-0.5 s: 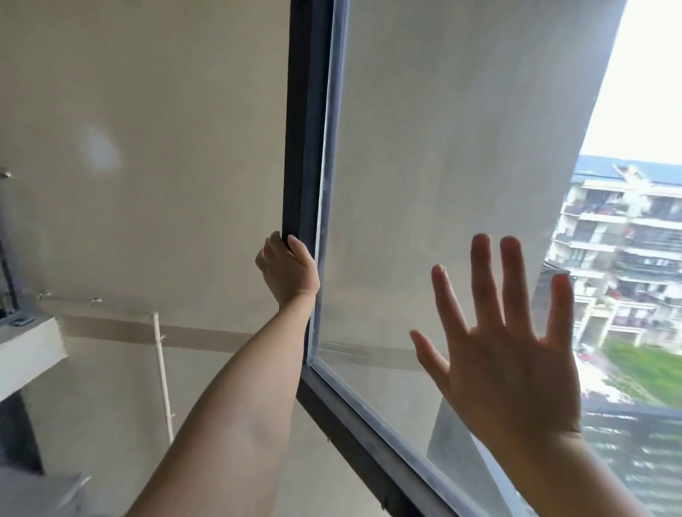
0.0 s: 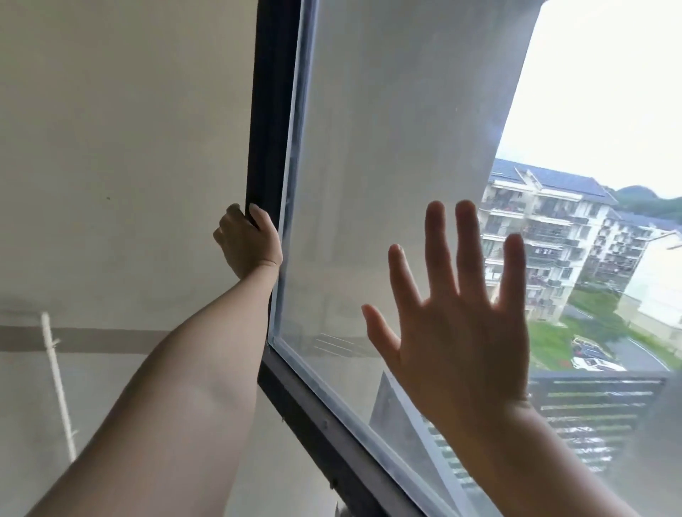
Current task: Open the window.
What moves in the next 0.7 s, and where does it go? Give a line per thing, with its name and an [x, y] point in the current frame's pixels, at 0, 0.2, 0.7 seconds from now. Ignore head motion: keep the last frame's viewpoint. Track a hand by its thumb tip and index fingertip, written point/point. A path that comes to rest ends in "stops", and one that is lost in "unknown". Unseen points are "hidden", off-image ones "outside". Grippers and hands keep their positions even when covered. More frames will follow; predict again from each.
left hand: [243, 206]/[237, 213] [243, 208]/[234, 215] [256, 213]/[238, 204]

